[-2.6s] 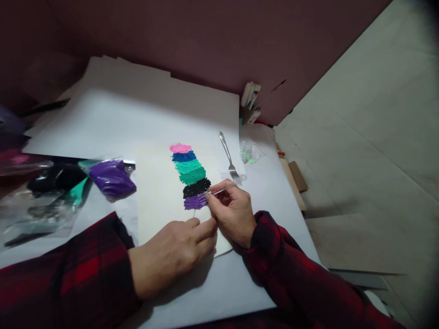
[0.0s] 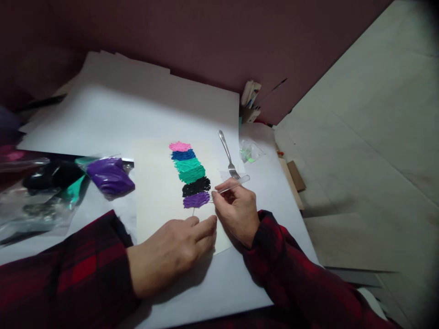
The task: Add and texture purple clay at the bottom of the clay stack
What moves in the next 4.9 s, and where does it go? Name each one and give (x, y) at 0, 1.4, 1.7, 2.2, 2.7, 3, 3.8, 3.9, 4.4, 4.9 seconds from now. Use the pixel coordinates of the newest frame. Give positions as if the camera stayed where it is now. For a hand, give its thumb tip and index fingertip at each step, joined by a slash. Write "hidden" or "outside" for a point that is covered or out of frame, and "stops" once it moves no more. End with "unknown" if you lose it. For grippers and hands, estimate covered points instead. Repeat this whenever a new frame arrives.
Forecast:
clear plastic fork: (226, 187) (226, 187) (228, 185) (230, 184) (235, 187) (237, 186) (226, 200) (224, 201) (218, 209) (218, 211)
left hand: (205, 242)/(212, 240) (206, 240)/(213, 239) (206, 241)/(213, 239) (206, 242)/(212, 240) (206, 242)/(211, 242) (207, 241)/(212, 242) (205, 243)/(208, 244) (207, 243)/(205, 245) (203, 241)/(200, 248) (203, 240)/(200, 248)
right hand: (216, 193)/(215, 194) (216, 192)/(215, 192) (218, 190)/(217, 190) (220, 191)/(218, 190) (220, 190)/(223, 190) (222, 189)/(226, 189) (206, 203)/(208, 202) (206, 205)/(207, 203) (205, 208)/(205, 210) (207, 209)/(207, 216)

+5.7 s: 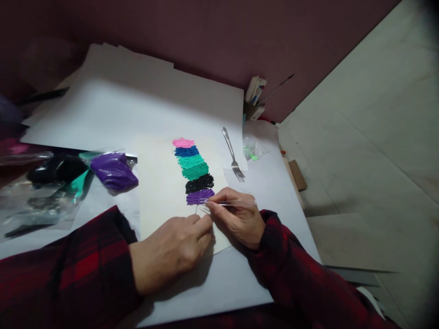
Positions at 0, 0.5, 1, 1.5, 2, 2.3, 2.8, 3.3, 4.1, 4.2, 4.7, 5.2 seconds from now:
right hand: (211, 203)/(210, 207) (211, 201)/(212, 211) (217, 198)/(219, 207) (212, 202)/(210, 206) (211, 201)/(210, 206) (211, 200)/(212, 209) (215, 199)/(217, 209) (213, 204)/(210, 208) (209, 204)/(209, 211) (210, 203)/(210, 212) (215, 198)/(219, 206) (211, 199)/(211, 205)

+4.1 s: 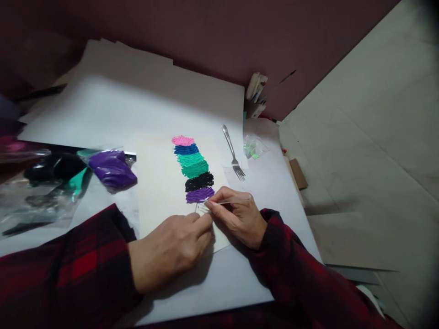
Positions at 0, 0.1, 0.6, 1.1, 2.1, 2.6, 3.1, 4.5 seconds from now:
clear plastic fork: (223, 202) (222, 202) (231, 196) (225, 197) (237, 192) (235, 192) (235, 195) (215, 286)
left hand: (206, 235)/(202, 245) (206, 235)/(202, 245) (207, 236)/(204, 244) (207, 235)/(203, 245) (205, 236)/(203, 245) (206, 236)/(204, 245) (205, 237)/(203, 246) (215, 239)/(219, 241)
right hand: (209, 202)/(209, 209) (210, 202)/(209, 210) (214, 196)/(219, 204) (211, 197)/(211, 203) (221, 190)/(223, 199) (218, 192)/(223, 202) (219, 193)/(222, 201) (216, 258)/(210, 261)

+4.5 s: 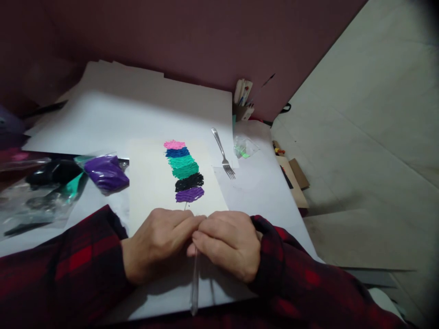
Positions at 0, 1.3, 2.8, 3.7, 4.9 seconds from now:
clear plastic fork: (195, 274) (183, 177) (186, 190) (181, 192) (185, 191)
left hand: (198, 231)/(203, 234) (204, 188)/(194, 187) (202, 192)/(192, 200) (199, 197)/(186, 204) (203, 193)/(191, 201)
right hand: (196, 247)/(193, 251) (211, 186)/(213, 199) (211, 187)/(213, 199) (211, 190)/(214, 202) (209, 192)/(215, 204)

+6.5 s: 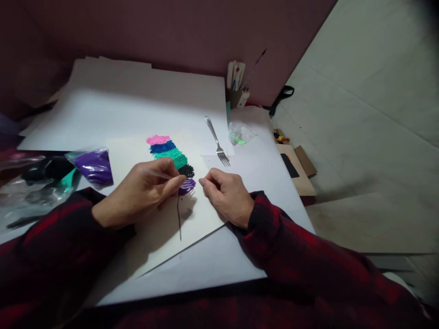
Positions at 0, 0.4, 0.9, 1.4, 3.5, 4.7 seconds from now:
clear plastic fork: (165, 176) (168, 186) (173, 191) (168, 191) hidden (188, 260)
left hand: (186, 179)/(175, 187) (186, 182)/(178, 189) (185, 190)/(179, 194) (179, 189)/(174, 194) unknown
right hand: (201, 180)/(207, 192) (200, 180)/(207, 191) (200, 181)/(207, 191) (200, 181)/(207, 192) (201, 181)/(208, 192) (196, 216)/(185, 208)

